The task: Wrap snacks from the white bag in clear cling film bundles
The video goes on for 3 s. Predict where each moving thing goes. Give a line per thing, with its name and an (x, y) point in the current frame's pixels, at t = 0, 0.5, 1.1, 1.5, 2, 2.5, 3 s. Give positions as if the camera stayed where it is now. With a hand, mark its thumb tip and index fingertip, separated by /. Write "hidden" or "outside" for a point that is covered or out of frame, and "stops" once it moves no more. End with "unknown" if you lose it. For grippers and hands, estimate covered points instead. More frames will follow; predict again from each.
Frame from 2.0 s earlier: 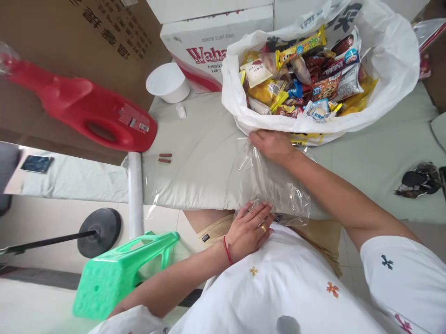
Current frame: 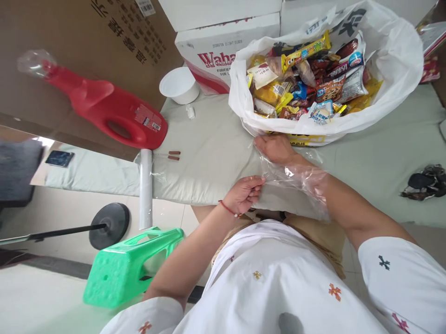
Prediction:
clear cling film sheet: (289, 178) (260, 185) (259, 185) (258, 184) (255, 170) (251, 176) (255, 176)
left hand: (271, 178)/(259, 183) (223, 188)/(221, 192) (233, 176)/(233, 185) (237, 178)/(246, 169) (224, 178)/(233, 160) (233, 158)/(233, 158) (234, 163)/(232, 151)
right hand: (257, 143)/(260, 145) (246, 153)/(253, 153) (240, 145)/(243, 146) (234, 143)/(234, 141) (224, 213)/(222, 194) (213, 215)/(214, 217) (284, 177)/(288, 183)

